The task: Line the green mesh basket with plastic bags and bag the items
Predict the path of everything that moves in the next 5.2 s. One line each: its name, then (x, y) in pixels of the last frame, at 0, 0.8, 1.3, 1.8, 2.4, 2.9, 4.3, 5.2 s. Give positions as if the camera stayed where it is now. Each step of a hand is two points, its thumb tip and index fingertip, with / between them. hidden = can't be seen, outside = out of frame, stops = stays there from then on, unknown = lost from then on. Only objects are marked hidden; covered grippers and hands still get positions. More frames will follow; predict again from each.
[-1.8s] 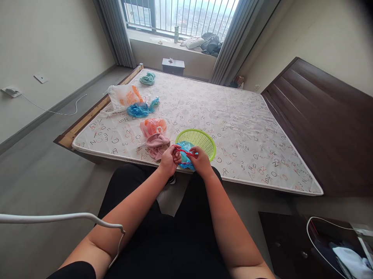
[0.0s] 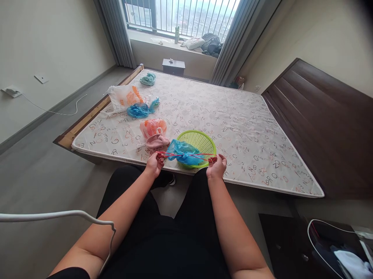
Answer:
right hand: (218, 154)/(220, 155) (216, 157)/(218, 156) (214, 157)/(217, 157) (214, 157)/(216, 157) (214, 157)/(215, 157) (215, 156)/(217, 157) (213, 156)/(214, 157) (212, 157)/(213, 157)

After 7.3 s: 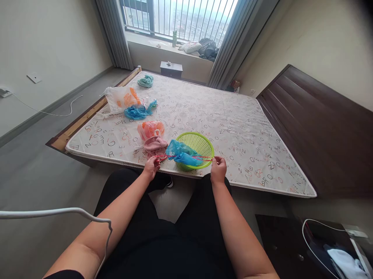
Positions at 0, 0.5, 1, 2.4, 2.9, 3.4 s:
blue plastic bag with red drawstring: (184, 153) (185, 153) (190, 162) (154, 142) (128, 132) (121, 129)
left hand: (158, 157)/(158, 157) (162, 151)/(162, 155) (192, 154)/(191, 154) unknown
right hand: (215, 157)/(215, 157) (227, 149)/(231, 146) (197, 157)/(200, 139) (151, 183)/(142, 178) (167, 188)/(164, 177) (165, 191)/(160, 186)

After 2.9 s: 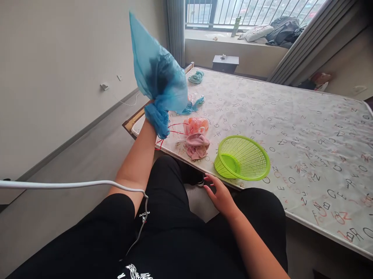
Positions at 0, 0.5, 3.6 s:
blue plastic bag with red drawstring: (184, 124) (172, 120) (171, 122)
right hand: (205, 186)/(204, 174) (201, 188)/(197, 182) (251, 175)/(267, 169)

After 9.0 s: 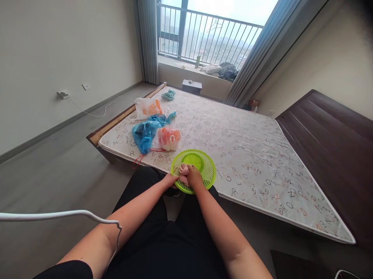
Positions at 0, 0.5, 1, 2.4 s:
green mesh basket: (195, 168) (198, 173) hidden (198, 175)
left hand: (182, 178)/(182, 173) (185, 186)/(184, 182) unknown

